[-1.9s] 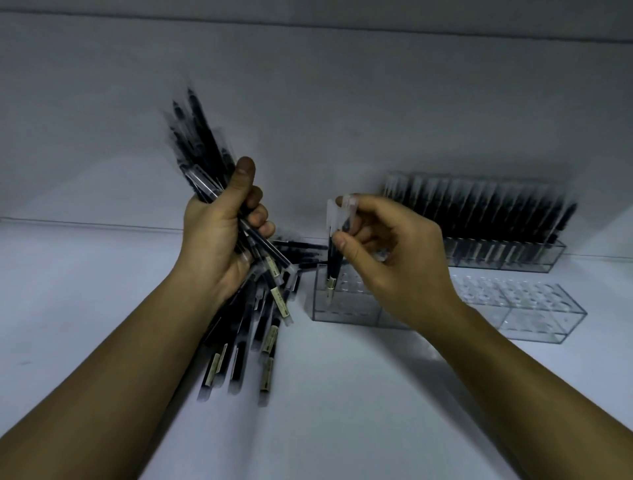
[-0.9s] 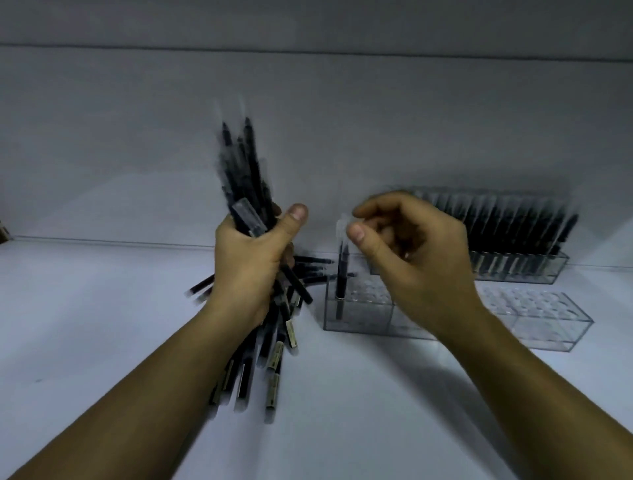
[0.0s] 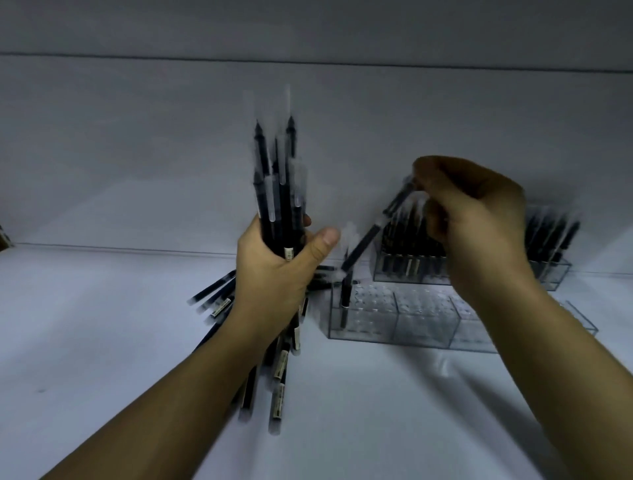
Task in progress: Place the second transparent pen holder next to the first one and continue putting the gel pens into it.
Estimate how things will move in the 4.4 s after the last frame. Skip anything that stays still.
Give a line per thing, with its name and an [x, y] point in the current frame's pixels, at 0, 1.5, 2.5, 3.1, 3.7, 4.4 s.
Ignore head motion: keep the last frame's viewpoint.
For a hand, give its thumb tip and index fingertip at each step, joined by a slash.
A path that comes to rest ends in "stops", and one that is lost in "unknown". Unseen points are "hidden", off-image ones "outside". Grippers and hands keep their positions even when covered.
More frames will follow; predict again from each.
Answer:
bunch of black gel pens: [282, 223] [305, 237] [292, 242] [273, 233] [277, 237] [283, 239]
black gel pen: [374, 231] [402, 100] [389, 176] hidden hidden hidden
black gel pen: [291, 163] [338, 156] hidden hidden hidden hidden
black gel pen: hidden hidden [333, 229] [402, 237] [374, 255] [364, 269]
left hand: [340, 229]/[309, 229] [347, 238]/[338, 240] [324, 230]/[329, 244] [308, 224]/[315, 238] [312, 226]/[317, 240] [322, 229]/[332, 235]
right hand: [420, 169]/[418, 169] [341, 74]/[366, 67] [331, 169]/[358, 171] [413, 182]/[391, 175] [372, 225]/[373, 206] [385, 211]/[385, 194]

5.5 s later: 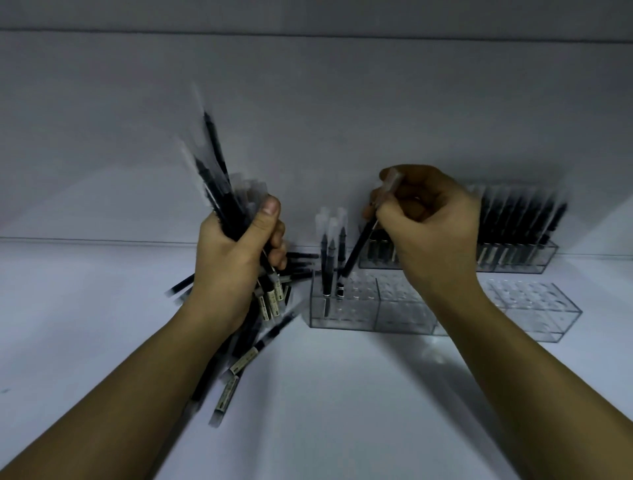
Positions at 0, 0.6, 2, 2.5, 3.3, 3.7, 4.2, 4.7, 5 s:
bunch of black gel pens: [240, 226] [242, 227] [243, 226] [247, 229] [280, 242] [258, 234] [250, 228] [254, 229] [259, 231]
black gel pen: hidden hidden [368, 232] [346, 268] [343, 273] stops
black gel pen: [368, 230] [343, 259] hidden hidden hidden hidden hidden hidden hidden
black gel pen: hidden hidden hidden hidden [309, 268] [329, 240] [395, 225] [374, 231] [374, 226]
left hand: [274, 201]/[274, 215] [277, 203]/[277, 218] [282, 225]/[276, 223] [285, 227]/[279, 225] [322, 249]/[342, 227] [302, 229]/[308, 231] [284, 221]/[286, 229] [285, 230]/[285, 229] [288, 231]/[288, 226]
right hand: [382, 190]/[381, 181] [344, 236]/[340, 204] [399, 176]/[382, 167] [355, 214]/[356, 190] [332, 220]/[327, 211] [368, 190]/[360, 193] [436, 171]/[427, 177] [387, 188]/[385, 188] [396, 180]/[394, 177]

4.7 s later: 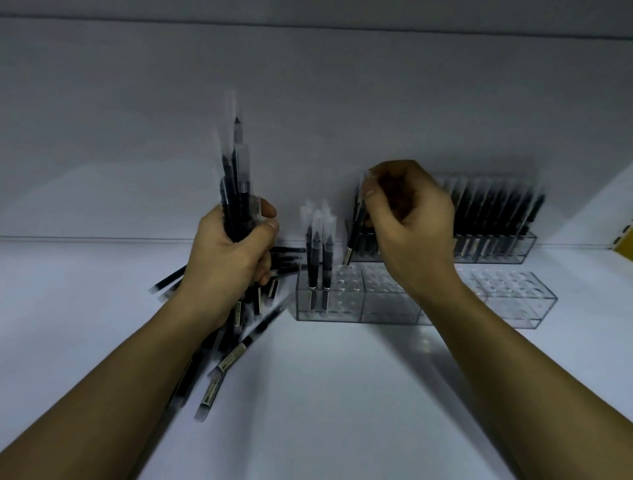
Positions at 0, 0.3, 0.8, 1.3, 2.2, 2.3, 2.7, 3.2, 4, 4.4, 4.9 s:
bunch of black gel pens: [238, 223] [243, 225] [238, 223] [262, 229] [258, 228] [241, 220] [211, 205] [221, 211] [280, 239] [272, 237] [248, 229]
black gel pen: [357, 223] [357, 217] [348, 236] [342, 248] [342, 248] [342, 248] [342, 248] hidden hidden hidden hidden
black gel pen: hidden hidden [237, 149] [292, 172] [402, 191] [396, 208] [368, 226] [343, 251] hidden hidden hidden
black gel pen: hidden hidden hidden hidden hidden hidden hidden hidden [299, 277] [327, 234] [370, 227]
left hand: [270, 223]/[270, 223] [273, 224]/[273, 219] [271, 222]/[272, 218] [273, 232]/[270, 237] [284, 225]/[273, 241] [277, 208]/[262, 236] [250, 186]/[246, 206] [259, 192]/[255, 212] [334, 247]/[327, 252] [309, 237]/[313, 235] [283, 209]/[283, 228]
right hand: [371, 180]/[369, 180] [379, 172]/[377, 169] [357, 189]/[356, 187] [358, 183]/[354, 174] [462, 149]/[446, 161] [451, 151]/[440, 159] [390, 174]/[394, 174] [339, 216]/[349, 207] [325, 211]/[318, 204] [360, 186]/[357, 181] [399, 166]/[400, 152]

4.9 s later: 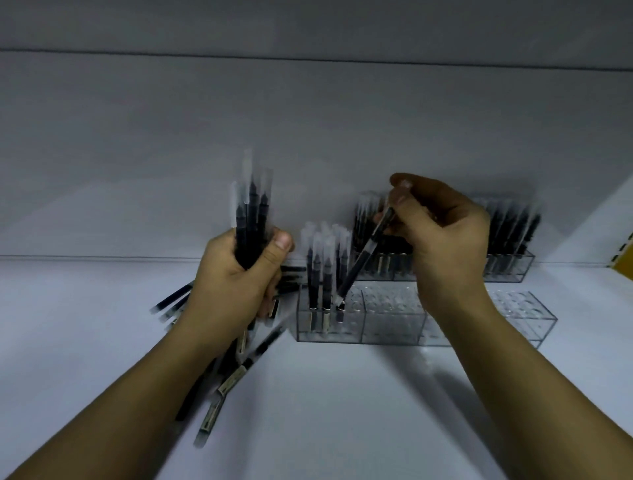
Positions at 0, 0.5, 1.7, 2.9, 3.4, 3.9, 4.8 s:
bunch of black gel pens: [250, 252] [254, 256] [288, 273] [259, 250] [270, 260] [277, 263] [262, 259]
black gel pen: [369, 249] [349, 269] [343, 289] stops
black gel pen: hidden hidden [361, 221] [366, 251] [356, 268] stops
black gel pen: hidden hidden hidden [275, 227] [296, 239] [310, 252] [388, 246]
black gel pen: hidden hidden hidden [251, 211] [267, 221] [275, 234] [264, 219]
left hand: [284, 233]/[284, 250] [290, 237]/[289, 255] [326, 274]/[321, 281] [287, 228]/[284, 248] [303, 248]/[298, 267] [310, 258]/[316, 265] [289, 246]/[300, 249]
right hand: [396, 191]/[397, 177] [355, 228]/[350, 206] [384, 200]/[386, 202] [371, 218]/[369, 210] [351, 237]/[349, 230] [349, 228]/[343, 209] [417, 204]/[415, 198]

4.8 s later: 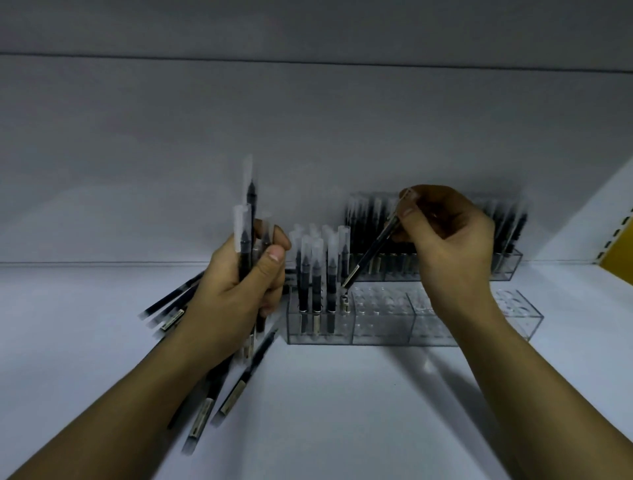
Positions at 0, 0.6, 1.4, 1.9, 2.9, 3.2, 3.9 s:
bunch of black gel pens: [249, 262] [253, 265] [279, 279] [275, 276] [277, 272] [279, 272] [282, 269]
black gel pen: [376, 247] [345, 277] [345, 280] [345, 280] hidden hidden hidden
black gel pen: hidden hidden [323, 269] [366, 245] [349, 277] [345, 286] [347, 292]
black gel pen: hidden hidden hidden hidden [279, 287] [289, 284] [371, 257]
black gel pen: [250, 223] [252, 226] [290, 253] [288, 252] [278, 238] [278, 237] [285, 244]
left hand: [277, 249]/[288, 252] [286, 250]/[292, 262] [312, 282]/[328, 295] [306, 272]/[319, 286] [291, 245]/[287, 282] [293, 261]/[302, 272] [296, 266]/[310, 282]
right hand: [404, 205]/[402, 200] [342, 249]/[344, 226] [355, 232]/[347, 230] [398, 206]/[396, 190] [347, 251]/[348, 224] [344, 258]/[345, 235] [405, 195]/[394, 202]

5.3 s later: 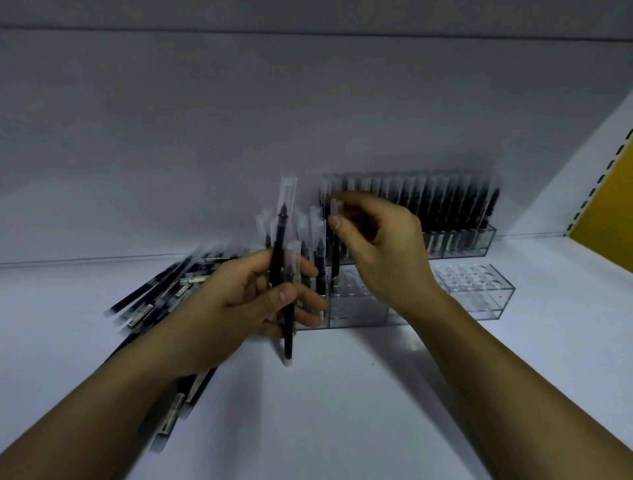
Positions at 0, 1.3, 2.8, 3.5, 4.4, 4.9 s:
black gel pen: [290, 304] [362, 226] [334, 257] [334, 257] hidden hidden
black gel pen: [279, 245] [268, 227] [294, 241] [363, 230] [336, 262] [336, 265]
left hand: [289, 290]/[308, 276] [276, 258]/[295, 266] [286, 275]/[290, 257] [251, 243]/[263, 201] [275, 259]/[274, 196] [257, 247]/[251, 185]
right hand: [334, 215]/[330, 197] [398, 172]/[382, 175] [338, 199]/[338, 178] [376, 183]/[380, 173] [334, 226]/[339, 210] [338, 219]/[343, 206]

